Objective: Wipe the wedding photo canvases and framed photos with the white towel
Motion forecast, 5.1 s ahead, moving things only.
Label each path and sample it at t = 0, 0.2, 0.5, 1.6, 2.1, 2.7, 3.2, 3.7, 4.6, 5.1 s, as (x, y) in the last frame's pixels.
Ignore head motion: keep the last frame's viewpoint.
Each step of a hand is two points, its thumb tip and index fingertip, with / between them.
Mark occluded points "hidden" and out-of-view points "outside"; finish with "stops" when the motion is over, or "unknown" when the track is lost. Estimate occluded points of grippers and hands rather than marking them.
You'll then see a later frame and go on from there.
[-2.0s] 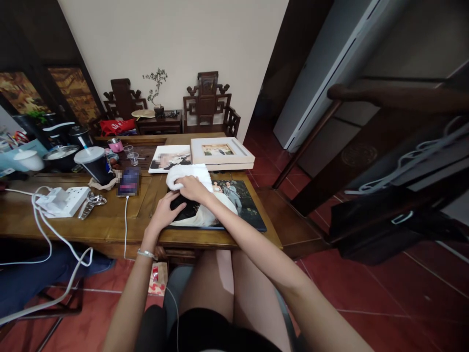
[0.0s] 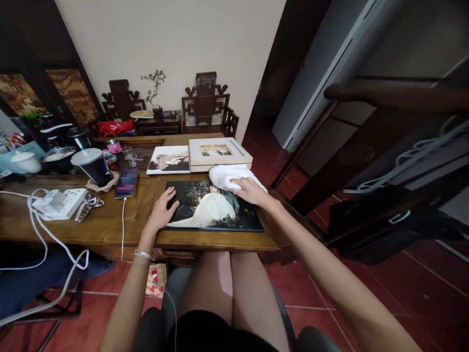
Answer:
white towel: (234, 179) (236, 186) (247, 229) (230, 212) (220, 193) (210, 187) (215, 218) (206, 184) (197, 197) (225, 194)
left hand: (178, 201)/(178, 192) (178, 201)/(178, 191) (179, 201)/(179, 191) (179, 201)/(178, 191) (176, 199)/(178, 190) (175, 199)/(177, 190) (176, 200)/(178, 190) (176, 200)/(178, 190) (168, 191)/(172, 183) (177, 199)/(178, 191)
right hand: (234, 191)/(227, 193) (237, 202)/(227, 202) (258, 261)/(243, 266) (236, 237)/(221, 237) (215, 210)/(205, 206) (204, 201)/(196, 195) (219, 243)/(204, 243) (198, 196)/(189, 192) (192, 216)/(180, 211) (220, 209)/(211, 208)

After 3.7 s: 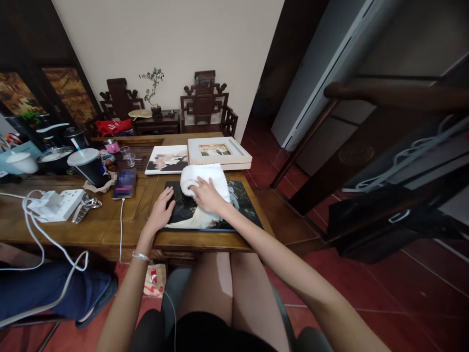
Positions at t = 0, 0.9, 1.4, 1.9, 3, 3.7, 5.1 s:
white towel: (205, 185) (197, 197) (224, 195) (190, 180) (236, 181) (238, 188) (248, 232)
left hand: (175, 200)/(177, 190) (167, 192)/(171, 184) (176, 200)/(177, 192) stops
right hand: (197, 197)/(189, 192) (191, 217)/(179, 212) (220, 210)/(210, 209) (180, 187)/(174, 186) (232, 190)/(226, 192) (236, 202)/(227, 201) (257, 264)/(238, 263)

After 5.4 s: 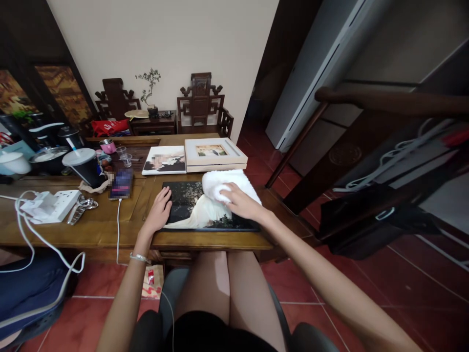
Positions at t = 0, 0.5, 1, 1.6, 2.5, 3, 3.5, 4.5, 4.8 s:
white towel: (229, 188) (234, 227) (208, 184) (205, 192) (196, 184) (227, 181) (233, 202) (238, 188) (238, 195)
right hand: (225, 202)/(218, 202) (241, 260)/(221, 259) (200, 196)/(191, 190) (197, 208)/(187, 200) (186, 189)/(181, 188) (217, 182)/(214, 185) (234, 221)/(225, 223) (238, 204)/(229, 204) (236, 214)/(226, 211)

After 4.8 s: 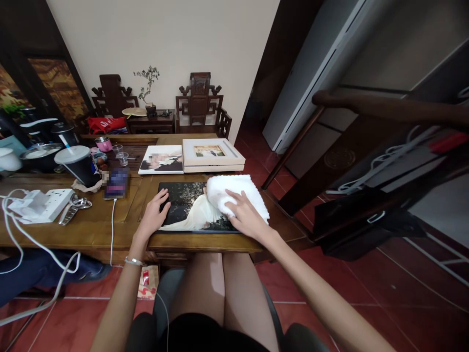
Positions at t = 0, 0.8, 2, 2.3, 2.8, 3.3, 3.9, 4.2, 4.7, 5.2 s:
white towel: (235, 197) (234, 219) (234, 192) (238, 199) (232, 191) (242, 227) (232, 182) (241, 221) (226, 180) (245, 228)
right hand: (232, 216)/(223, 213) (238, 241)/(226, 241) (234, 212)/(224, 210) (237, 218)/(225, 215) (232, 209)/(222, 207) (252, 257)/(236, 260) (229, 196)/(222, 195) (250, 248)/(240, 253) (222, 187)/(218, 188) (256, 259)/(242, 263)

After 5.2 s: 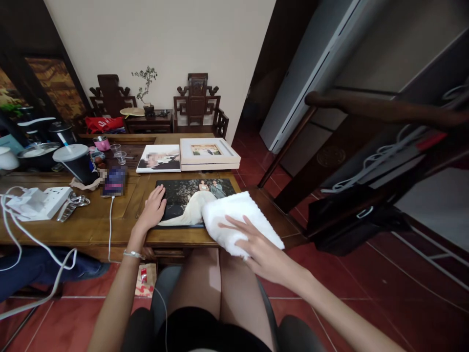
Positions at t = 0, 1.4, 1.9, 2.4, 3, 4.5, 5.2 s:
white towel: (239, 223) (204, 181) (198, 205) (193, 202) (189, 192) (230, 184) (226, 179)
right hand: (250, 252)/(236, 256) (198, 192)/(190, 191) (197, 229)/(183, 224) (188, 224)/(176, 218) (183, 209)/(172, 202) (228, 197)/(220, 197) (222, 191)/(215, 191)

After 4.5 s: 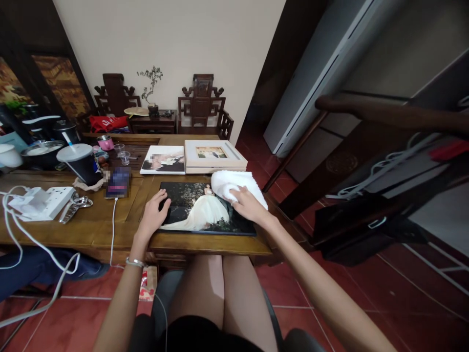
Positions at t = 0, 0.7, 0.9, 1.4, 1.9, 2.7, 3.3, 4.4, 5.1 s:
white towel: (237, 189) (233, 183) (235, 199) (232, 190) (239, 213) (238, 200) (230, 182) (225, 194) (215, 184)
right hand: (234, 202)/(226, 201) (229, 196)/(221, 195) (231, 220)/(220, 217) (234, 205)/(224, 206) (241, 240)/(230, 241) (238, 222)/(227, 220) (227, 196)/(218, 196) (219, 209)/(208, 205) (208, 197)/(200, 196)

